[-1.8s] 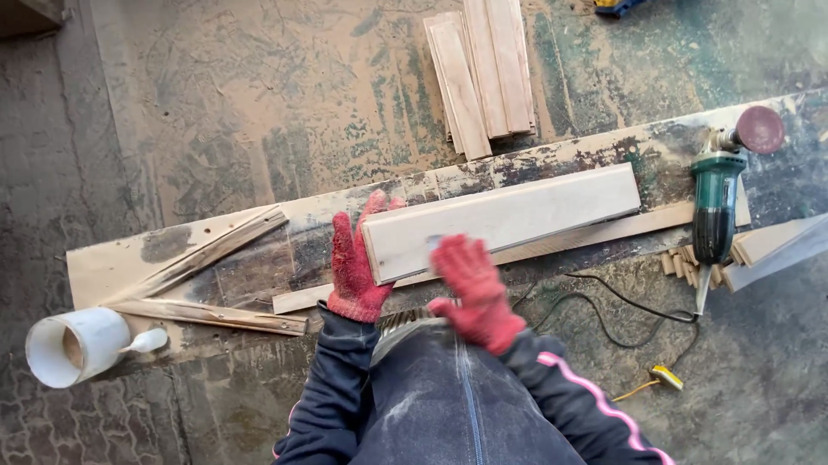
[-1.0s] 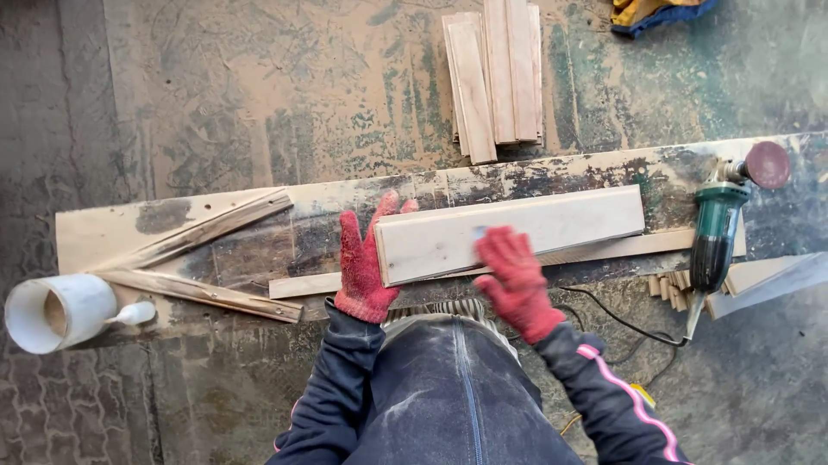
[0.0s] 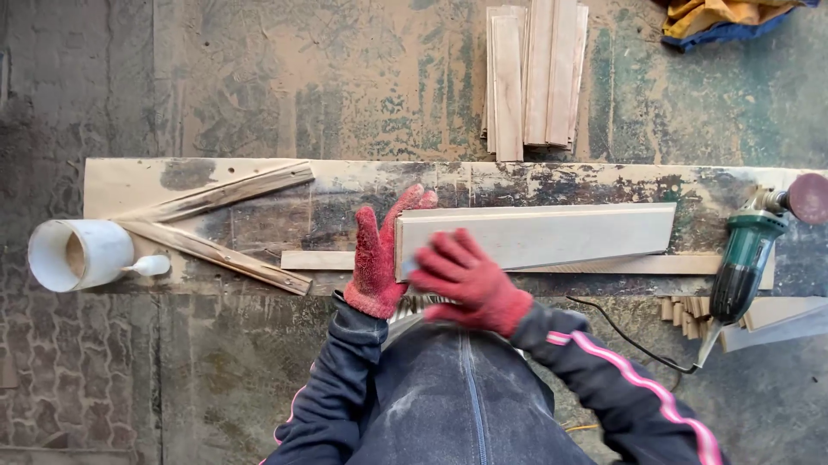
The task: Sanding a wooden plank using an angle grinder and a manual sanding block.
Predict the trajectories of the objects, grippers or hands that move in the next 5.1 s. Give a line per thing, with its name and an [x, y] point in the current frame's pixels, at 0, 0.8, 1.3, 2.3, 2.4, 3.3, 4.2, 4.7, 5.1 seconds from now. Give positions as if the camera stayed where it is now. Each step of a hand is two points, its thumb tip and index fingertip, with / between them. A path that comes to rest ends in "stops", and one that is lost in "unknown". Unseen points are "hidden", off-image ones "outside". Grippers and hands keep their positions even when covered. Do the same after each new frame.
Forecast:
pale wooden plank: [536, 238] [534, 233] [541, 232] [534, 231] [543, 228] [541, 222] [538, 223] [532, 227] [529, 228]
small grey sandpaper piece: [418, 266] [559, 220] [584, 214] [498, 225] [407, 233] [508, 219] [625, 202] [585, 198] [595, 200]
left hand: [353, 208]/[409, 188] [349, 199]/[411, 183] [357, 197]/[414, 182] [355, 193]/[408, 178] [358, 195]/[412, 178] [426, 220]/[410, 217] [426, 223]/[410, 220] [417, 227]/[402, 227] [413, 223]/[401, 220]
right hand: [430, 317]/[419, 272] [526, 258]/[535, 221] [551, 235]/[566, 209] [458, 279]/[484, 224] [395, 310]/[411, 231] [490, 253]/[507, 213] [595, 212]/[613, 194] [551, 213]/[572, 187] [569, 221]/[579, 202]

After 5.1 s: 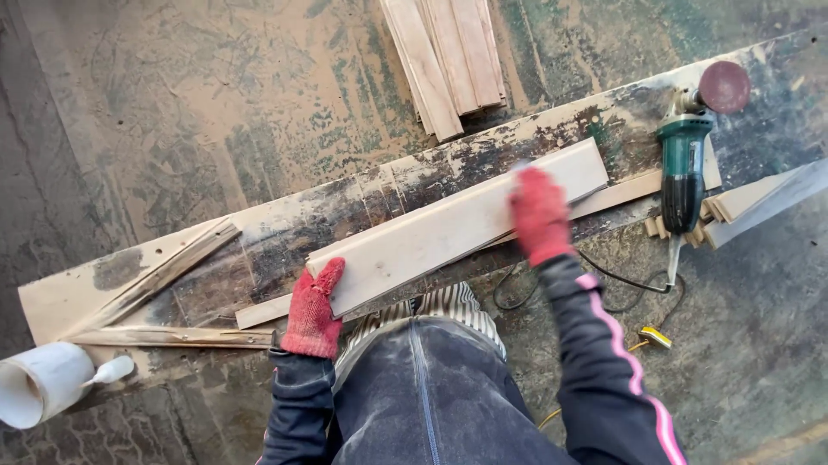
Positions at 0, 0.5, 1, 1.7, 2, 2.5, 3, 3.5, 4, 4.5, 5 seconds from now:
pale wooden plank: [458, 227] [458, 226] [459, 219] [460, 225] [457, 227] [463, 229] [449, 231] [447, 234] [445, 228] [449, 228] [441, 232]
small grey sandpaper piece: [524, 174] [539, 203] [545, 184] [409, 245] [551, 165] [531, 172] [587, 173] [572, 187] [566, 176] [570, 164] [558, 186]
left hand: [340, 259]/[332, 257] [340, 252]/[332, 251] [343, 250]/[334, 250] [345, 253]/[335, 253] [338, 266]/[328, 263] [344, 266]/[330, 265] [326, 273]/[318, 261] [326, 276]/[318, 268] [325, 270]/[319, 265] [328, 269]/[323, 265] [323, 275]/[317, 271]
right hand: [505, 201]/[511, 180] [504, 225]/[518, 198] [517, 207]/[526, 189] [397, 297]/[400, 250] [531, 184]/[536, 168] [503, 197]/[514, 174] [563, 193]/[571, 177] [551, 206]/[553, 193] [546, 201]/[563, 173] [557, 176]/[560, 183] [548, 192]/[552, 201]

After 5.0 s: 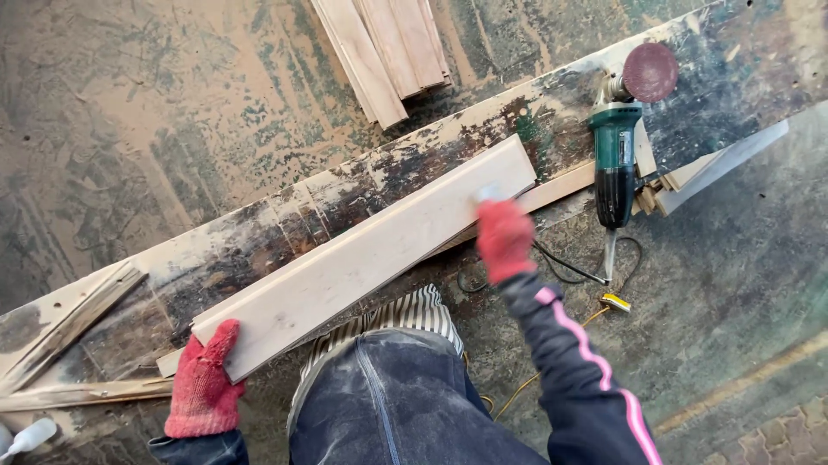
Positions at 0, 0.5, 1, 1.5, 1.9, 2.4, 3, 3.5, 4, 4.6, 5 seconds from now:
pale wooden plank: [366, 257] [372, 260] [369, 259] [369, 260] [359, 262] [359, 269] [363, 260] [372, 261] [354, 277] stops
small grey sandpaper piece: [489, 196] [445, 216] [420, 219] [387, 239] [499, 157] [475, 203] [387, 212] [342, 249] [296, 269] [299, 303] [246, 328]
left hand: [226, 328]/[226, 319] [232, 328]/[232, 319] [230, 326]/[230, 317] [230, 323]/[231, 314] [220, 333]/[220, 322] [218, 332]/[217, 322] [221, 330]/[220, 319] [235, 310]/[228, 310] [181, 299]/[231, 297] [177, 298]/[233, 291] [157, 317]/[228, 281]
right hand: [478, 204]/[484, 212] [440, 222]/[444, 228] [419, 253]/[428, 215] [388, 272]/[393, 230] [468, 185]/[491, 162] [463, 228]/[472, 197] [399, 250]/[391, 219] [338, 304]/[346, 245] [304, 320]/[304, 268] [309, 352]/[303, 298] [261, 391]/[251, 325]

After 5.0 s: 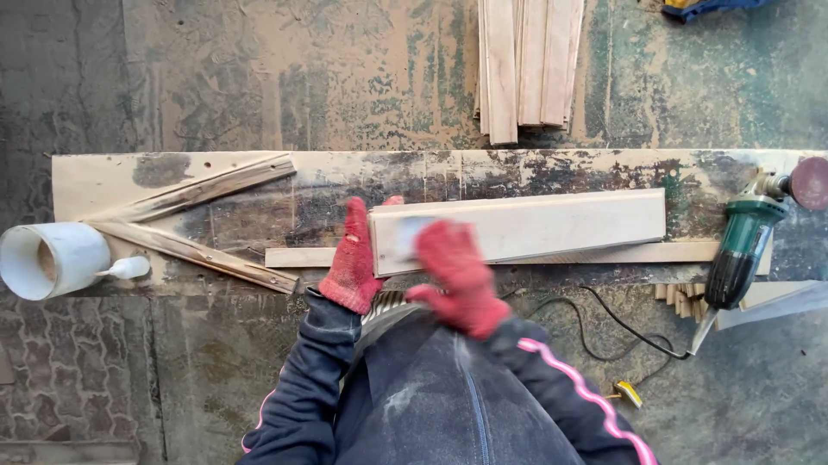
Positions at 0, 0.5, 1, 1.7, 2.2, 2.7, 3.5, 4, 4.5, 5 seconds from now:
small grey sandpaper piece: [415, 238] [554, 215] [547, 232] [599, 222] [586, 216] [635, 196] [579, 230] [595, 223] [549, 246] [662, 184]
left hand: [345, 199]/[393, 197] [349, 206]/[383, 202] [387, 219]/[384, 201] [390, 227]/[381, 206] [396, 232]/[387, 215] [390, 239]/[387, 219] [393, 239]/[390, 219] [388, 241]/[383, 221] [388, 241]/[383, 221] [384, 246]/[378, 235]
right hand: [411, 297]/[416, 238] [530, 245]/[546, 215] [527, 257]/[547, 227] [605, 238]/[598, 222] [585, 233]/[584, 222] [628, 209]/[624, 207] [589, 233]/[587, 234] [601, 235]/[601, 239] [569, 248]/[562, 239] [644, 198]/[654, 188]

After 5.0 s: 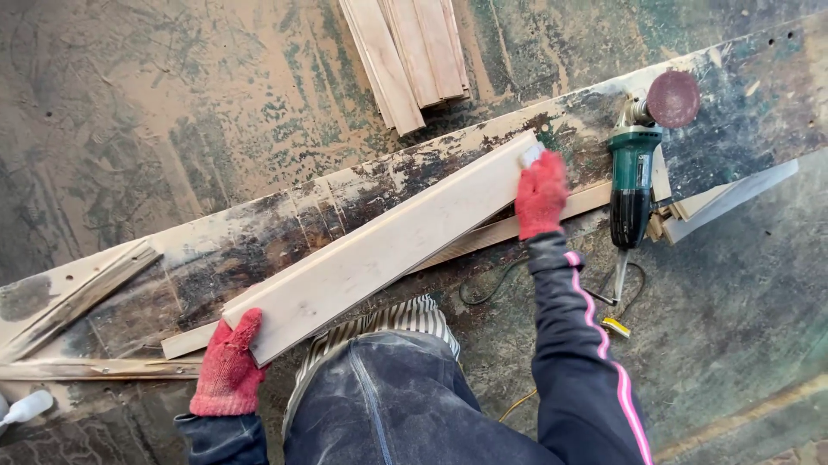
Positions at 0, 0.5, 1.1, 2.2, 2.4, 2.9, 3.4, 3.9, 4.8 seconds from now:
pale wooden plank: [386, 247] [384, 254] [389, 256] [351, 275] [359, 270] [366, 264] [363, 269] [350, 271] [328, 279]
small grey sandpaper piece: [532, 156] [529, 148] [414, 203] [444, 172] [472, 166] [506, 170] [270, 295] [282, 303] [217, 356]
left hand: [251, 315]/[251, 300] [253, 325]/[251, 301] [256, 316]/[253, 308] [225, 328]/[219, 320] [232, 320]/[226, 307] [210, 324]/[228, 300] [111, 369]/[220, 287] [90, 378]/[201, 293] [94, 371]/[197, 297]
right hand: [520, 175]/[525, 162] [510, 174]/[516, 153] [404, 251]/[396, 213] [426, 217]/[428, 182] [450, 207]/[453, 179] [472, 205]/[480, 177] [280, 382]/[250, 322] [289, 378]/[262, 330] [236, 418]/[201, 375]

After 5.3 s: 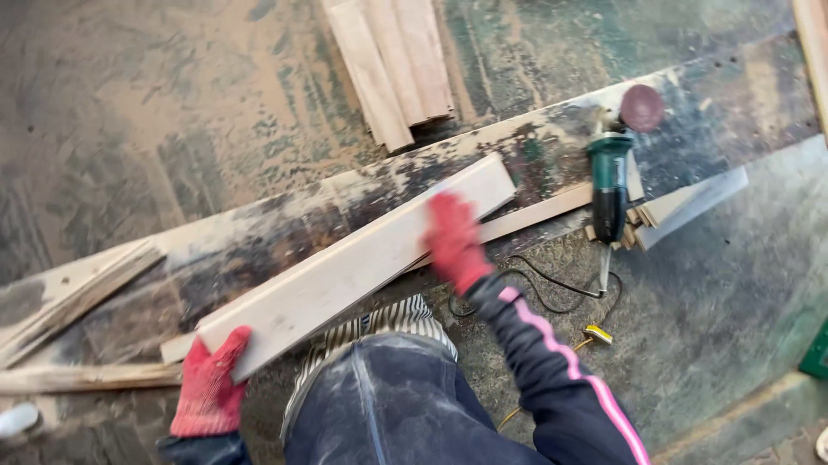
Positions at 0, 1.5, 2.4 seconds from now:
pale wooden plank: [360, 266] [520, 386] outside
small grey sandpaper piece: [441, 196] [534, 162] [534, 162]
left hand: [239, 335]/[230, 325] outside/[397, 425] [445, 333]/[442, 336]
right hand: [433, 233]/[433, 200] outside/[450, 443] outside

